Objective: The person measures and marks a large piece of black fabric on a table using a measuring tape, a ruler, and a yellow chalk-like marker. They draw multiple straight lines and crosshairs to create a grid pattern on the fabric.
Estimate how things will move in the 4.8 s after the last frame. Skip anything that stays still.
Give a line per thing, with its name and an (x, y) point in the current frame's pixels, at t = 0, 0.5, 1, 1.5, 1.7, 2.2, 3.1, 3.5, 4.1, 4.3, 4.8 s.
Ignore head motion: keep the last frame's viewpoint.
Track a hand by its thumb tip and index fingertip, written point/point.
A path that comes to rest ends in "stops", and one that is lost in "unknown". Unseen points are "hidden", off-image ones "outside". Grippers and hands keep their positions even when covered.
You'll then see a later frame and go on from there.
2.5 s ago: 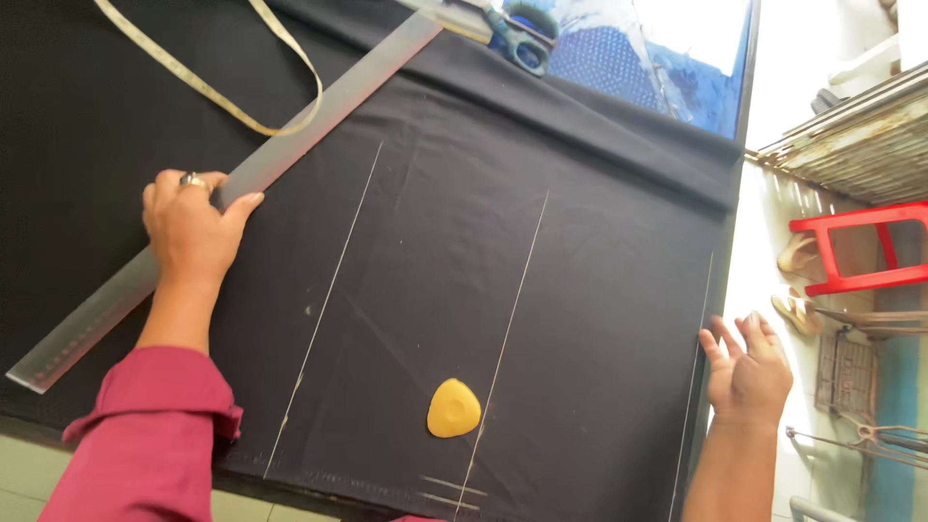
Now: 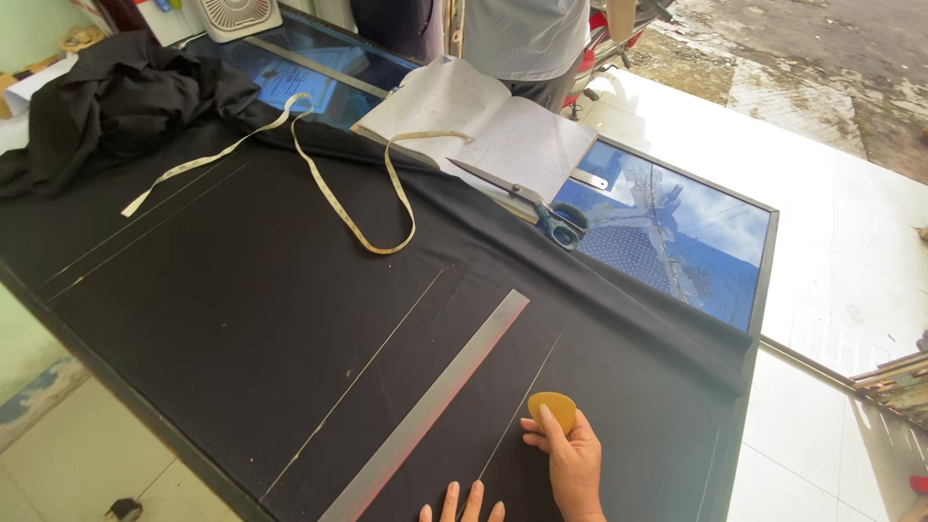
long clear ruler with red edge: (399, 442) (394, 450) (407, 497) outside outside outside outside outside outside outside outside
yellow tailor's chalk: (551, 412) (516, 448) (516, 457) (515, 457) (516, 458) (516, 460) (516, 460) (515, 458) (555, 443) (525, 479) (518, 480)
left hand: (502, 514)/(503, 499) (394, 477)/(373, 448) outside/(398, 483) outside outside outside outside outside outside outside outside
right hand: (545, 409)/(541, 405) (510, 452)/(505, 447) (509, 464)/(504, 460) (509, 464)/(504, 461) (509, 465)/(505, 460) (508, 467)/(504, 463) (509, 467)/(505, 465) (510, 467)/(505, 464) (538, 458)/(538, 452) (512, 497)/(510, 483) (498, 503)/(493, 480)

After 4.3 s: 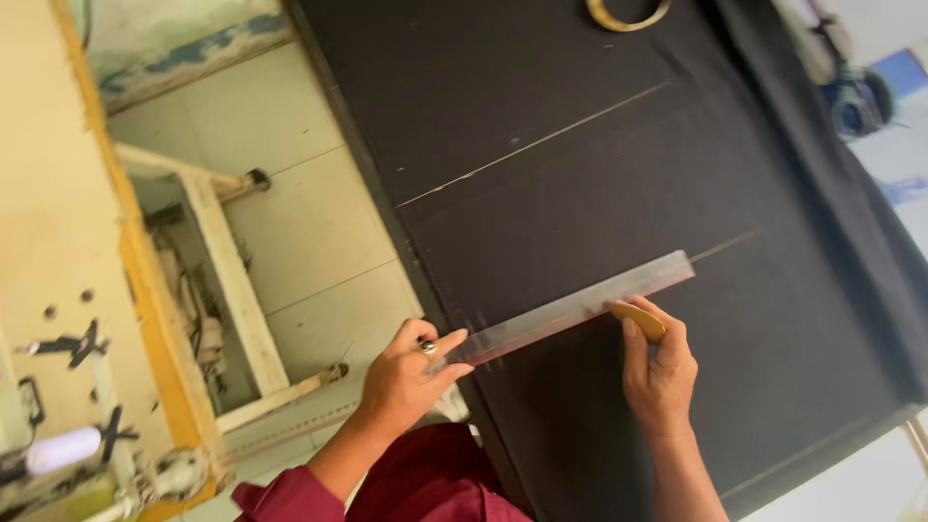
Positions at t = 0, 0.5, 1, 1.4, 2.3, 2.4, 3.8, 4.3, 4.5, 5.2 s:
long clear ruler with red edge: (450, 357) (467, 346) (465, 351) (469, 349) (489, 330) (486, 332) (516, 323) (537, 317) stops
yellow tailor's chalk: (637, 320) (619, 317) (624, 320) (725, 262) (672, 293) (669, 291) (671, 285) (764, 242) (759, 242) (734, 263)
left hand: (466, 366)/(462, 333) (471, 361)/(469, 328) (471, 363)/(472, 330) (465, 368)/(461, 339) (481, 340)/(487, 312) (480, 344)/(485, 314) (534, 305)/(545, 294) (636, 268)/(652, 261) stops
right hand: (634, 321)/(638, 310) (612, 320)/(616, 300) (618, 320)/(623, 302) (724, 268)/(724, 287) (670, 299)/(679, 279) (664, 296)/(677, 274) (666, 291)/(686, 266) (759, 245)/(767, 248) (751, 241)/(760, 247) (725, 264)/(733, 265)

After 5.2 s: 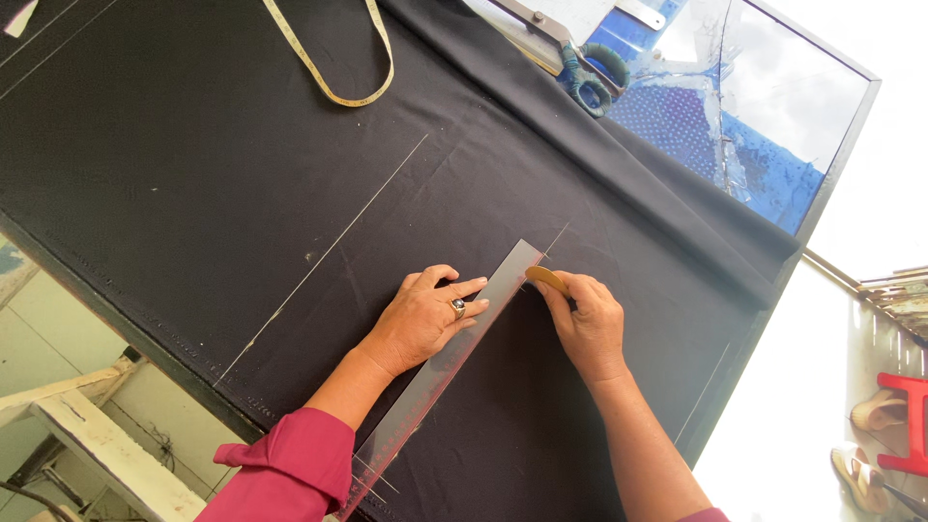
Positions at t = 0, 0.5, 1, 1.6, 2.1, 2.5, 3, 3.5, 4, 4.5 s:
long clear ruler with red edge: (399, 423) (399, 424) (395, 424) (399, 423) (383, 442) (370, 457) (376, 443) (348, 421) outside outside
yellow tailor's chalk: (547, 278) (543, 279) (542, 280) (543, 435) (484, 500) (504, 358) (490, 355) (488, 361) (448, 406) (455, 400)
left hand: (472, 320)/(483, 306) (473, 320)/(485, 306) (471, 321)/(482, 308) (469, 319)/(466, 302) (414, 403)/(418, 364) (406, 406)/(415, 385) (427, 415)/(396, 376) (365, 404)/(356, 372) outside/(333, 492) outside/(330, 490)
right hand: (540, 283)/(547, 281) (538, 284)/(546, 281) (535, 285)/(544, 282) (542, 448)/(542, 440) (481, 512)/(484, 498) (500, 368)/(507, 366) (487, 361)/(494, 360) (508, 375)/(515, 387) (446, 417)/(451, 387) (449, 414)/(450, 374)

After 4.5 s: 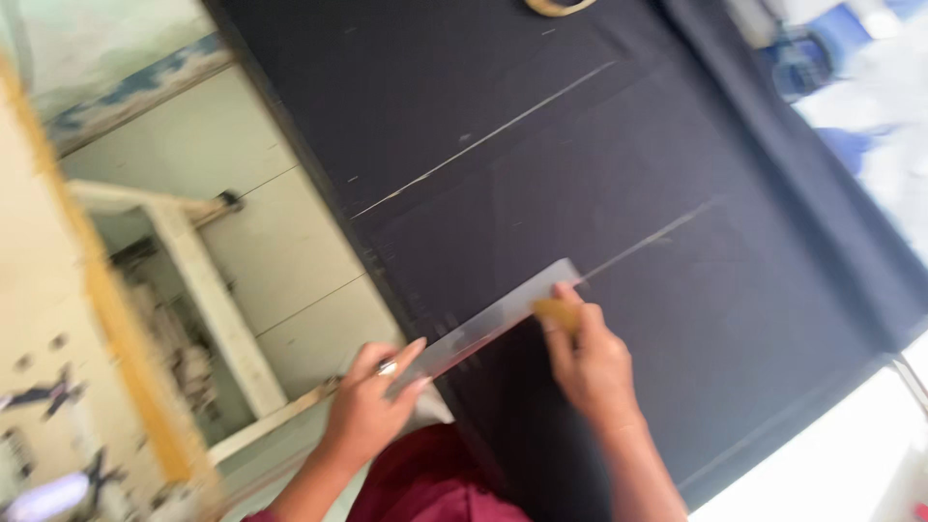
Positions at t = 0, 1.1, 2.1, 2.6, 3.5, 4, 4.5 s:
long clear ruler with red edge: (370, 400) outside (462, 514) (284, 246) (251, 201) outside outside
yellow tailor's chalk: (557, 313) (710, 465) (745, 491) (512, 256) (529, 160) outside outside
left hand: (422, 379)/(421, 345) outside/(540, 520) (509, 501)/(508, 463) (355, 225)/(350, 194) (324, 174)/(327, 148) outside outside
right hand: (549, 322)/(559, 290) (702, 462)/(718, 481) outside/(762, 520) (508, 263)/(518, 273) (519, 164)/(537, 175) outside outside

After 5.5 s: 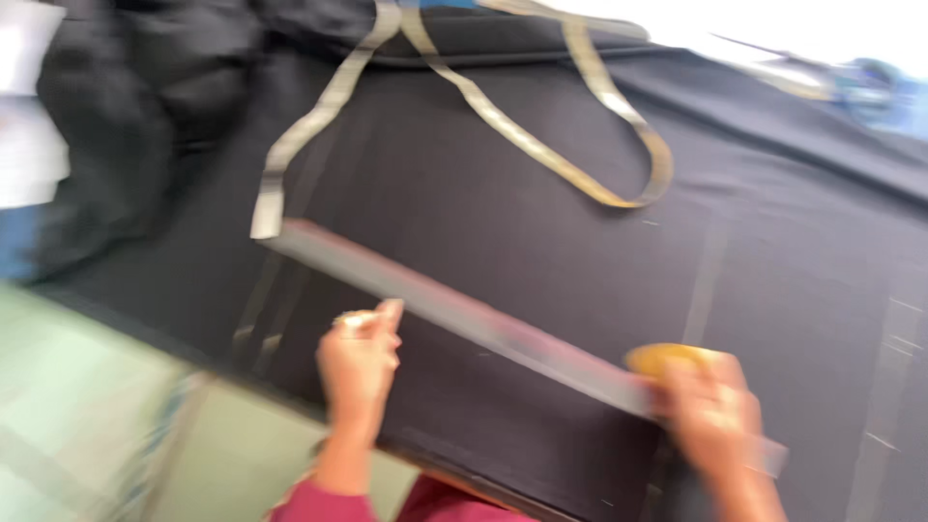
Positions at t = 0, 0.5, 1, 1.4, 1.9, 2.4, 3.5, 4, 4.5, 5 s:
long clear ruler with red edge: (515, 341) (524, 320) (504, 305) (489, 299) (461, 292) (473, 311) (465, 305) (852, 439) (860, 453) (833, 437)
yellow tailor's chalk: (667, 361) (641, 384) (628, 404) (645, 413) (615, 392) (380, 234) (733, 372) outside outside outside
left hand: (382, 299)/(385, 321) (400, 259)/(345, 238) (404, 265)/(341, 225) (428, 272)/(358, 241) (384, 265)/(337, 241) (421, 284)/(339, 246) (412, 289)/(341, 254) (729, 441)/(694, 372) (725, 435)/(696, 388) (718, 401)/(671, 379)
right hand: (661, 361)/(656, 362) (644, 378)/(649, 352) (639, 404)/(652, 377) (654, 420)/(663, 406) (621, 399)/(628, 377) (386, 242)/(389, 247) (743, 385)/(740, 380) outside outside outside

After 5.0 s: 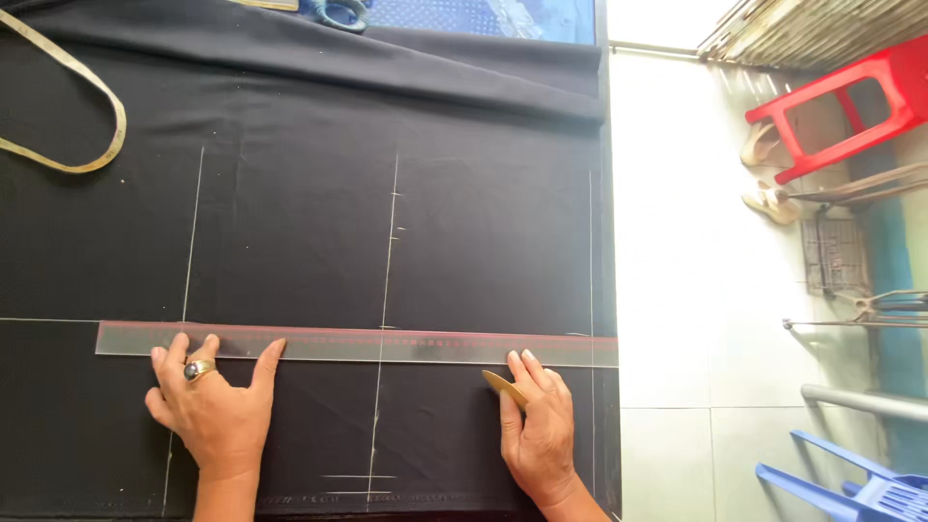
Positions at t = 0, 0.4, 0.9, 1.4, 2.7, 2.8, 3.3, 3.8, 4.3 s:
long clear ruler with red edge: (370, 345) (408, 337) (387, 341) (365, 338) (388, 339) (384, 342) (366, 336) (376, 343) (263, 410)
yellow tailor's chalk: (503, 387) (519, 341) (140, 291) (107, 300) (217, 313) (322, 321) (617, 327) (625, 306) (557, 373)
left hand: (281, 348)/(215, 344) (320, 338)/(219, 326) (322, 347)/(210, 330) (272, 352)/(201, 319) (323, 344)/(219, 333) (321, 342)/(213, 334) (315, 339)/(214, 334) (147, 332)/(104, 336) (32, 377)/(36, 379)
right hand: (507, 394)/(511, 370) (517, 346)/(522, 334) (145, 294)/(166, 292) (131, 309)/(100, 298) (241, 324)/(217, 314) (332, 328)/(317, 323) (651, 329)/(654, 336) (626, 312)/(631, 302) (551, 382)/(554, 365)

